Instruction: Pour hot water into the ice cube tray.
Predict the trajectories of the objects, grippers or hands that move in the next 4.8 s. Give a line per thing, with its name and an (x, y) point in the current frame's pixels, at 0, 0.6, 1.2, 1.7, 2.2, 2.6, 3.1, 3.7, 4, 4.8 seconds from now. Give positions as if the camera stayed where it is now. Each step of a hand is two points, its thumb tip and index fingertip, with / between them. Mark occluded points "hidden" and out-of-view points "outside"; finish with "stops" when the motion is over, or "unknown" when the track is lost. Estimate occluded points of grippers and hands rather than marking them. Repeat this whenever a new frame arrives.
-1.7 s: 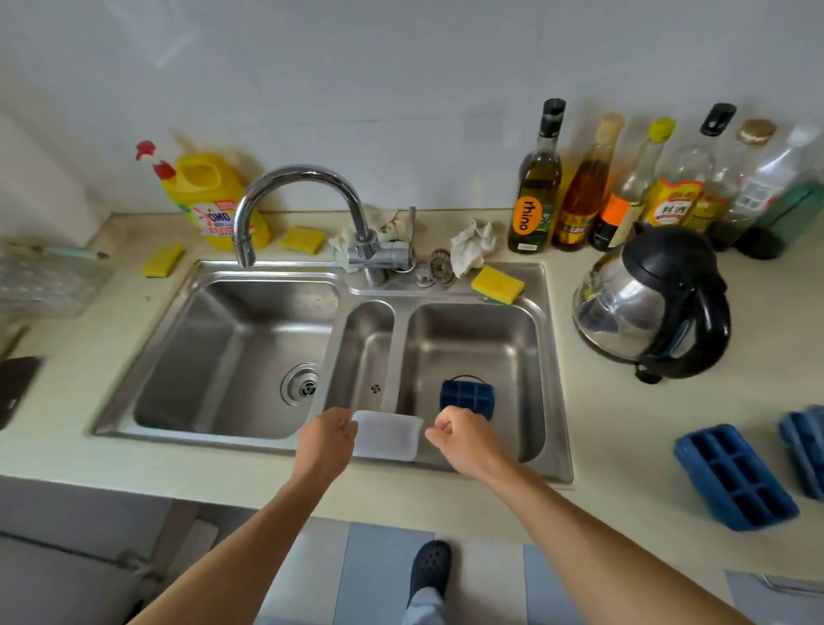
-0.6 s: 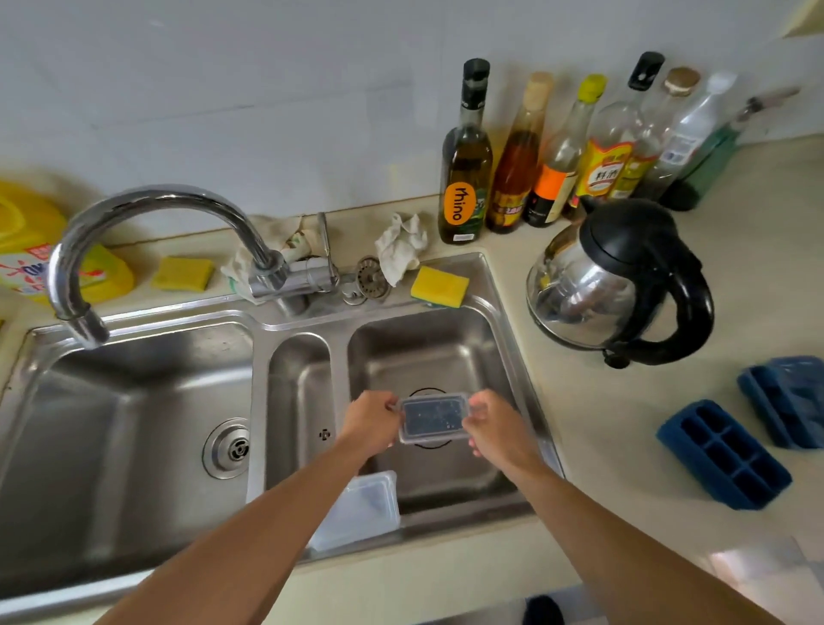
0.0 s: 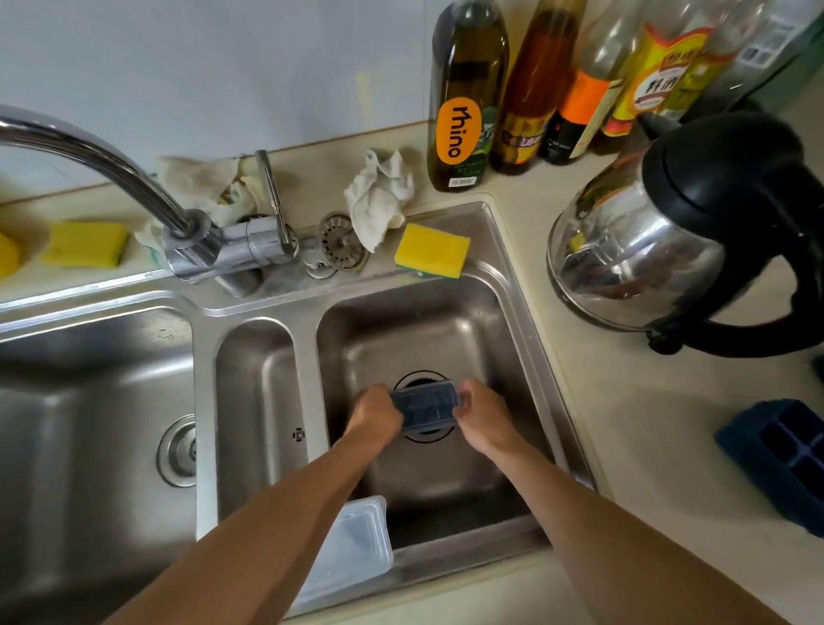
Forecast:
blue ice cube tray: (424, 407) (425, 407) (422, 399) (474, 374) (516, 363) (521, 305) (530, 390) (449, 303) (455, 261) (486, 352)
clear plastic tray lid: (426, 405) (425, 405) (422, 396) (477, 373) (520, 361) (523, 303) (531, 389) (450, 301) (456, 253) (491, 343)
left hand: (392, 412)/(394, 404) (388, 396)/(390, 403) (391, 349)/(389, 375) (433, 285)/(437, 341) (501, 249)/(481, 315) (497, 208)/(485, 269) (501, 285)/(509, 346) (433, 186)/(415, 239) (511, 91)/(392, 132) (467, 275)/(474, 318)
right hand: (457, 411)/(453, 399) (456, 404)/(454, 410) (462, 404)/(458, 412) (514, 284)/(543, 354) (536, 244)/(564, 316) (594, 211)/(551, 289) (534, 252)/(530, 322) (493, 330)/(472, 350) (471, 296)/(445, 274) (527, 350)/(515, 375)

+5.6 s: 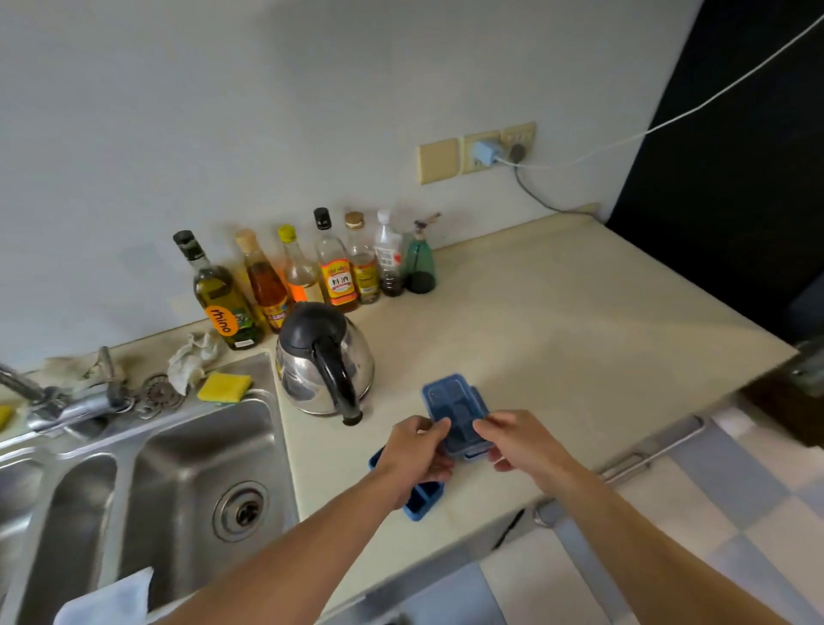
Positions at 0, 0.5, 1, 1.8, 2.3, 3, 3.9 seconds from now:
blue ice cube tray: (457, 419) (475, 411) stops
clear plastic tray lid: (457, 415) (475, 407) stops
blue ice cube tray: (415, 491) (415, 491) (415, 491) (409, 477) (410, 476) (417, 471) (295, 475)
left hand: (447, 419)/(445, 435) (467, 413)/(458, 415) (463, 421)/(452, 414) (376, 458)/(376, 456) (364, 465)/(375, 461) (370, 463)/(380, 459) (261, 469)/(264, 483)
right hand: (475, 422)/(470, 436) (500, 420)/(490, 424) (496, 418)/(490, 418) (433, 472)/(445, 475) (448, 476)/(444, 478) (448, 470)/(449, 475) (308, 453)/(304, 446)

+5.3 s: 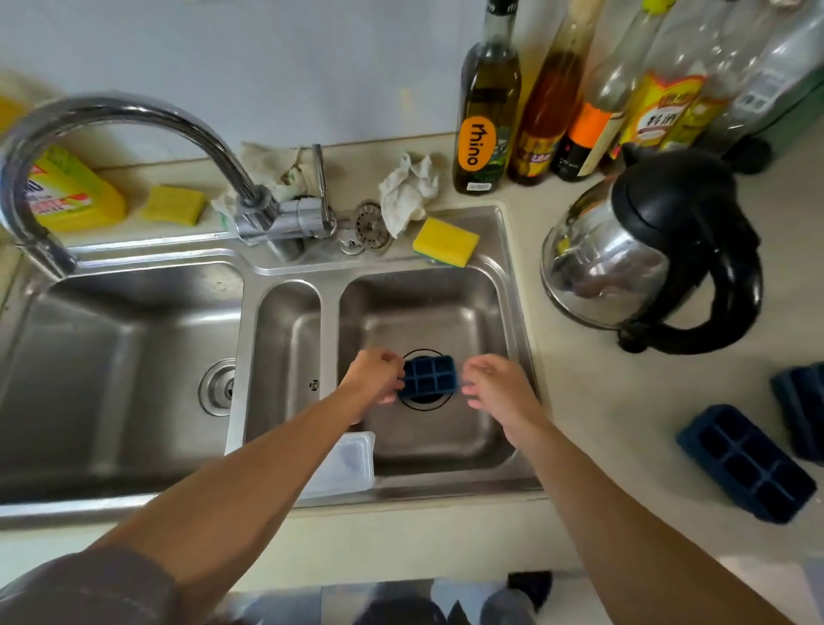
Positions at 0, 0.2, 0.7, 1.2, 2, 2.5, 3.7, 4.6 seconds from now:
steel kettle with black handle: (646, 254) (646, 254) (646, 254) (641, 255) (609, 359) (552, 435) (503, 436) (503, 438)
left hand: (396, 366)/(407, 369) (406, 364)/(415, 370) (487, 327)/(499, 338) (492, 337)/(508, 349) (479, 392)/(492, 409) (456, 427)/(482, 434) (407, 449)/(438, 456) (405, 454)/(441, 473)
right hand: (467, 367)/(461, 368) (508, 346)/(496, 351) outside (732, 250)/(695, 305) (721, 370)/(684, 440) (663, 463)/(667, 557) (503, 368)/(522, 453) (487, 361)/(512, 438)

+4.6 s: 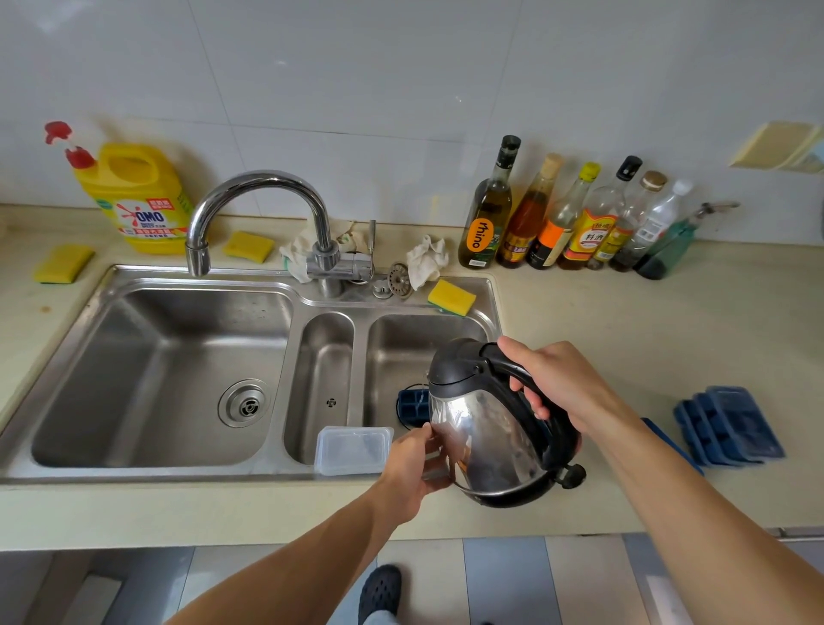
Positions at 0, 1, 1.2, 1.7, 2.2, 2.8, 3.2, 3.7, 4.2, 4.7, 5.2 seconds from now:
steel kettle with black handle: (496, 423) (506, 423) (511, 426) (528, 432) (541, 433) (541, 423) (532, 416) (512, 413) (504, 415) (511, 423) (528, 414)
left hand: (426, 429)/(453, 442) (436, 431)/(458, 440) (440, 432)/(462, 441) (459, 437)/(485, 450) (470, 435)/(492, 446) (471, 425)/(488, 434) (461, 422)/(481, 428) (443, 422)/(463, 426) (439, 426)/(457, 431) (444, 431)/(464, 437) (457, 420)/(478, 426)
right hand: (500, 338)/(512, 388) (510, 336)/(523, 387) (515, 338)/(529, 389) (534, 340)/(546, 392) (552, 340)/(561, 393) (551, 331)/(561, 383) (540, 325)/(549, 377) (515, 322)/(526, 372) (505, 324)/(518, 376) (515, 332)/(526, 383) (537, 325)/(545, 375)

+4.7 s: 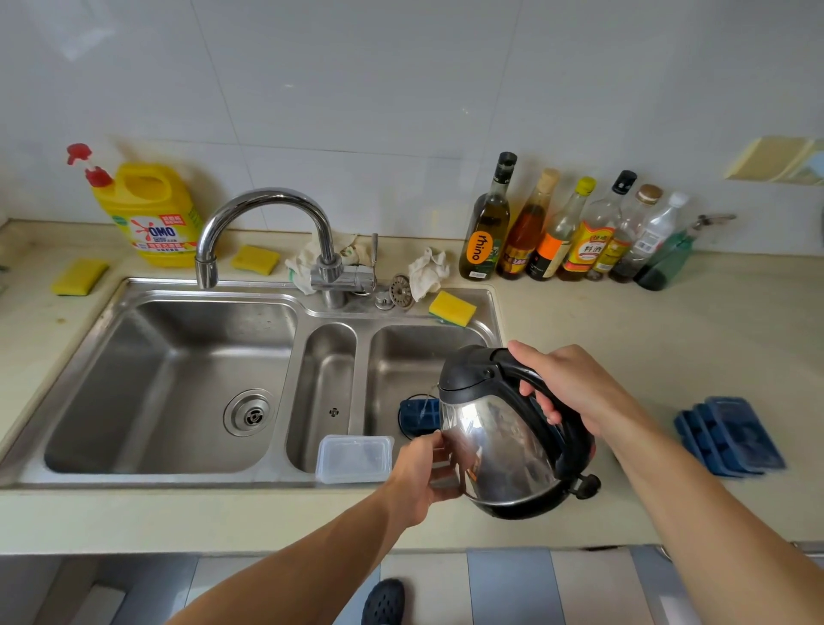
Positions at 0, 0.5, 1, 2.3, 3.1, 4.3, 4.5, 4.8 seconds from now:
steel kettle with black handle: (507, 432) (521, 426) (522, 422) (523, 424) (544, 357) (585, 313) stops
left hand: (442, 439)/(462, 446) (455, 429)/(476, 435) (456, 422)/(475, 428) (453, 422)/(471, 428) (508, 332)/(516, 328) (338, 419)/(340, 427) (319, 457)/(321, 462) (323, 462)/(327, 460)
right hand: (510, 342)/(521, 392) (531, 335)/(539, 384) (530, 327)/(537, 376) (525, 329)/(535, 376) (623, 298)/(606, 349) (416, 419)/(430, 433) (388, 455)/(406, 468) (383, 464)/(398, 477)

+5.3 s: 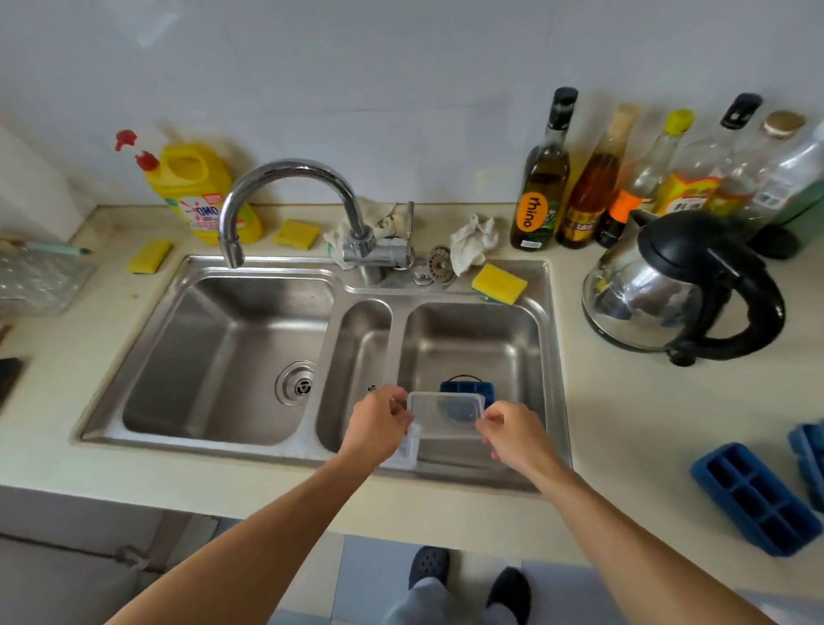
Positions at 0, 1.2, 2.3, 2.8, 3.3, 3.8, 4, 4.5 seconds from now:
blue ice cube tray: (466, 398) (466, 398) (468, 399) (486, 360) (524, 324) (534, 301) (524, 294) (517, 330)
clear plastic tray lid: (445, 415) (470, 403) (469, 407) (486, 366) (523, 329) (534, 303) (525, 298) (519, 334)
left hand: (405, 412)/(407, 402) (445, 392)/(444, 384) (438, 388)/(441, 395) (469, 312)/(459, 343) (505, 271)/(496, 294) (515, 214)/(507, 277) (500, 234)/(510, 285) (522, 265)/(516, 305)
right hand: (476, 419)/(479, 428) (493, 397)/(489, 398) (488, 399)/(489, 409) (506, 364)/(506, 376) (545, 267)/(552, 327) (571, 260)/(564, 319) (552, 262)/(539, 319) (534, 271)/(522, 318)

